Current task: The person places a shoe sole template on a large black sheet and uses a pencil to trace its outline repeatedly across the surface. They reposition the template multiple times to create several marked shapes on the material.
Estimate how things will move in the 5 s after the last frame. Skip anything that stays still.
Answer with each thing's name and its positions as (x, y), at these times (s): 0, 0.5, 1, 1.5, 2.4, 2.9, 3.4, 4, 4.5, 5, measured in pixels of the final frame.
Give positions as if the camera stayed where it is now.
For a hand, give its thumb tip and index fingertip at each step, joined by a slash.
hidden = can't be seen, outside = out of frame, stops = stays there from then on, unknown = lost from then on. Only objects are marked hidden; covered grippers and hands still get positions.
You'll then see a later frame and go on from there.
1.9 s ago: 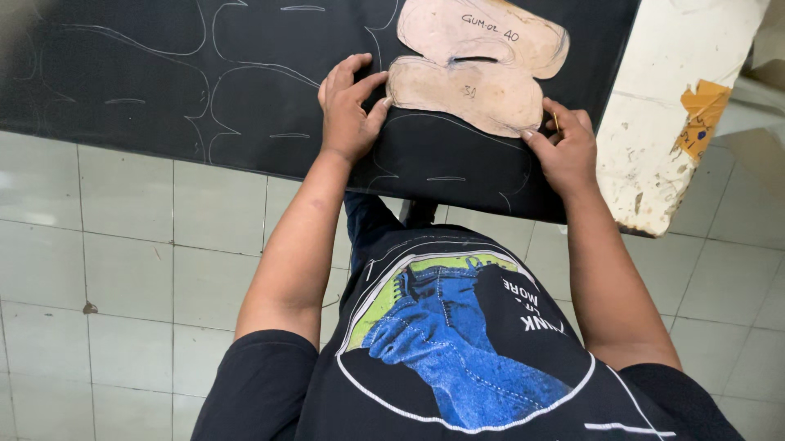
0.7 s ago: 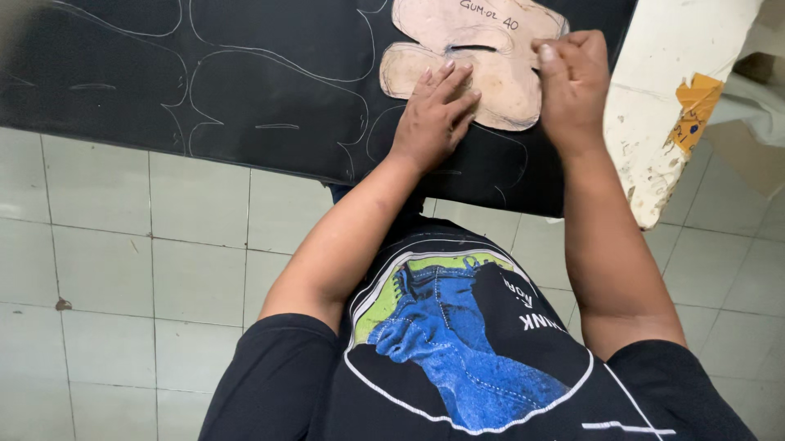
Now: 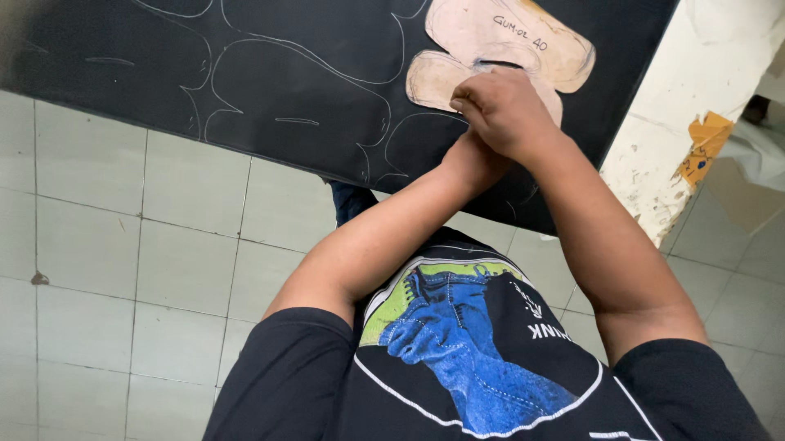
beige cardboard shoe template: (497, 64) (499, 62) (499, 70) (503, 69) (512, 79) (510, 76) (519, 74) (522, 73) (504, 93) (494, 80)
thin yellow pencil: hidden hidden hidden (606, 43) (564, 154) (514, 122) (518, 73) (569, 65) (593, 105) (589, 129)
left hand: (509, 150)/(520, 131) (508, 144)/(515, 117) (505, 138)/(508, 114) (501, 145)/(506, 122) (515, 114)/(510, 123) (512, 89)/(519, 104) (505, 126)/(523, 115) (506, 127)/(526, 114) (474, 113)/(477, 96) (429, 89)/(425, 78)
right hand: (453, 104)/(458, 102) (436, 44)/(440, 44) outside (609, 39)/(611, 39) (556, 153)/(560, 155) (510, 127)/(506, 125) (531, 68)/(524, 68) (562, 64)/(563, 66) (585, 105)/(570, 115) (576, 138)/(569, 131)

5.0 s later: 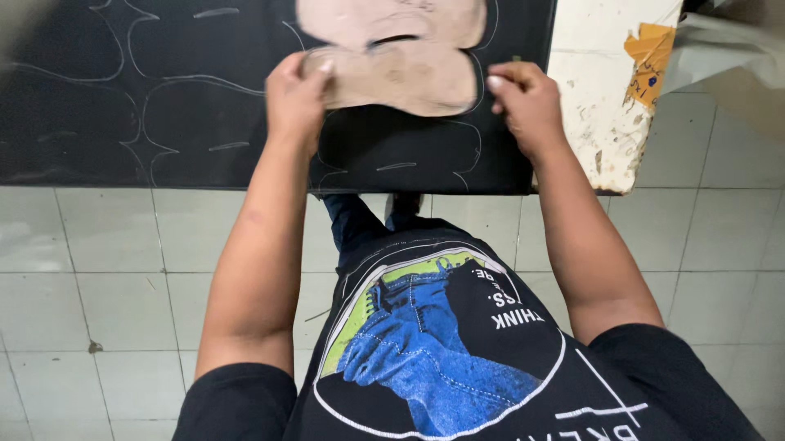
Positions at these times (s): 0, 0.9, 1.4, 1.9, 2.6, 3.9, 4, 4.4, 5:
beige cardboard shoe template: (392, 42) (315, 47) (312, 49) (297, 86) (217, 83) (42, 138) (18, 145) outside outside
thin yellow pencil: (513, 64) (548, 85) (541, 90) (553, 44) (477, 64) (306, 14) outside outside (227, 37)
left hand: (325, 71)/(323, 61) (259, 94)/(254, 90) (256, 96)/(253, 94) (248, 138)/(250, 136) (179, 159)/(179, 148) (46, 226)/(56, 212) (23, 238)/(31, 219) outside outside
right hand: (500, 78)/(493, 73) (536, 76)/(524, 76) (531, 81)/(519, 84) (548, 34)/(536, 27) (460, 57)/(451, 60) (317, 19)/(308, 15) outside outside (213, 24)/(210, 30)

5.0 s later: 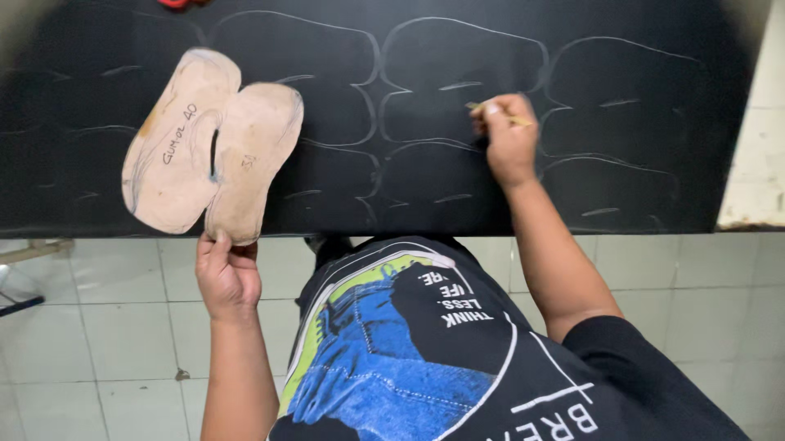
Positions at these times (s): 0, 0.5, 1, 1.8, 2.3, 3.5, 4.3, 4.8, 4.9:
beige cardboard shoe template: (213, 147) (75, 119) (99, 122) (102, 123) (6, 117) (7, 122) outside outside outside
thin yellow pencil: (503, 115) (387, 123) (403, 135) (398, 91) (246, 122) (245, 63) (74, 51) (86, 72) (91, 91)
left hand: (221, 231)/(218, 219) (79, 197)/(81, 187) (86, 194)/(91, 185) (85, 192)/(90, 183) (1, 188)/(6, 180) (6, 193)/(12, 187) outside stops
right hand: (493, 105)/(486, 109) (389, 118)/(384, 120) (399, 126)/(394, 127) (398, 82)/(391, 84) (241, 120)/(237, 115) (247, 58)/(243, 61) (71, 50)/(70, 48) (85, 67)/(81, 69) (88, 87)/(85, 88)

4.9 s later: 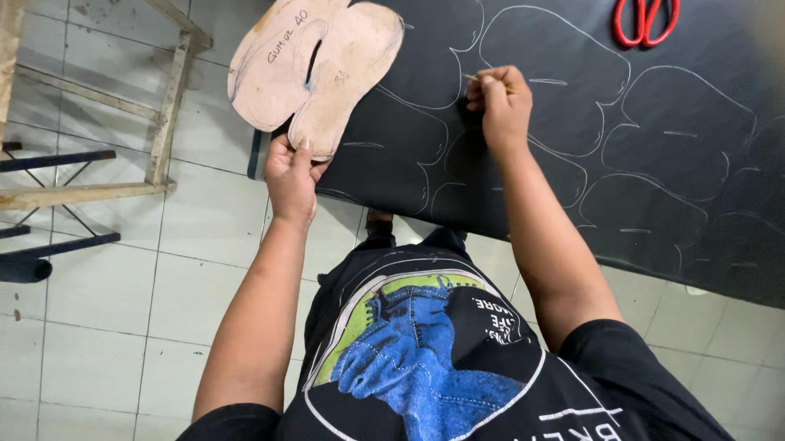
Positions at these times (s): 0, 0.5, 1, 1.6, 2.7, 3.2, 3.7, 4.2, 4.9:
beige cardboard shoe template: (314, 61) (313, 64) (397, 30) hidden hidden hidden hidden hidden hidden
thin yellow pencil: (488, 83) (487, 105) (543, 158) (617, 248) (574, 283) (471, 292) (451, 263) (474, 211) (585, 341)
large black sheet: (546, 123) (546, 123) (546, 123) (546, 123) (501, 181) (485, 235) (503, 210) (543, 172) (496, 174)
left hand: (305, 140)/(304, 131) (305, 141)/(304, 133) (382, 106)/(384, 94) (372, 225)/(373, 231) (305, 243)/(301, 226) (306, 322)/(316, 303) (298, 331)/(300, 296) (301, 318)/(309, 288) (244, 305)/(257, 285)
right hand: (489, 78)/(482, 78) (477, 94)/(471, 97) (569, 142)/(545, 142) (603, 237)/(590, 246) (561, 280)/(557, 282) (465, 302)/(464, 296) (443, 274)/(448, 252) (465, 219)/(484, 185) (585, 315)/(593, 345)

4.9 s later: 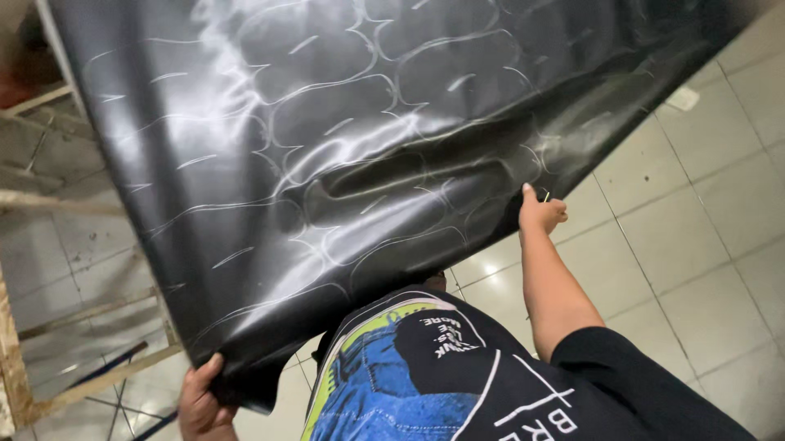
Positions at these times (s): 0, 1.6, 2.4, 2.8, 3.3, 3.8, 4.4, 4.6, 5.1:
thin yellow pencil: (547, 197) (563, 180) (598, 177) (607, 199) (600, 222) (570, 225) (406, 56) (404, 49) outside
large black sheet: (368, 135) (362, 97) (405, 123) (400, 134) (388, 142) (376, 113) (359, 18) stops
left hand: (216, 356)/(224, 338) (247, 272)/(250, 270) (247, 331)/(250, 329) (256, 347)/(257, 347) (249, 368)/(251, 372) (246, 361)/(221, 389) (206, 170)/(180, 160) (188, 152)/(155, 136) (163, 139)/(116, 129)
right hand: (525, 176)/(559, 196) (543, 166)/(547, 177) (574, 165)/(584, 177) (582, 189)/(590, 196) (571, 214)/(579, 221) (560, 220)/(558, 224) (405, 61)/(400, 57) (392, 56)/(394, 50) outside

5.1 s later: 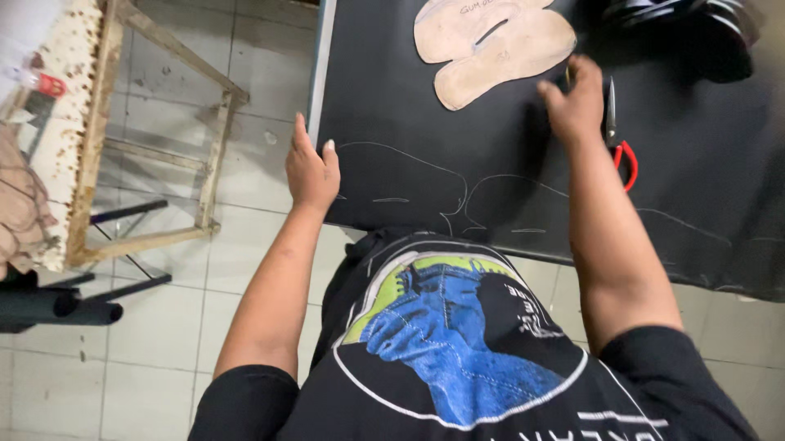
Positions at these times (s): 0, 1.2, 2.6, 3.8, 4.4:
beige cardboard shoe template: (494, 39) (407, 80) (399, 85) (409, 69) (381, 42)
thin yellow pencil: (568, 76) (503, 130) (498, 131) hidden hidden
left hand: (329, 144)/(296, 115) (346, 130)/(341, 109) (338, 132)/(335, 112) (451, 157)/(448, 149) (428, 129)/(432, 118)
right hand: (540, 82)/(572, 55) (479, 153)/(488, 121) (471, 160)/(481, 128) (398, 117)/(401, 114) (330, 59)/(335, 57)

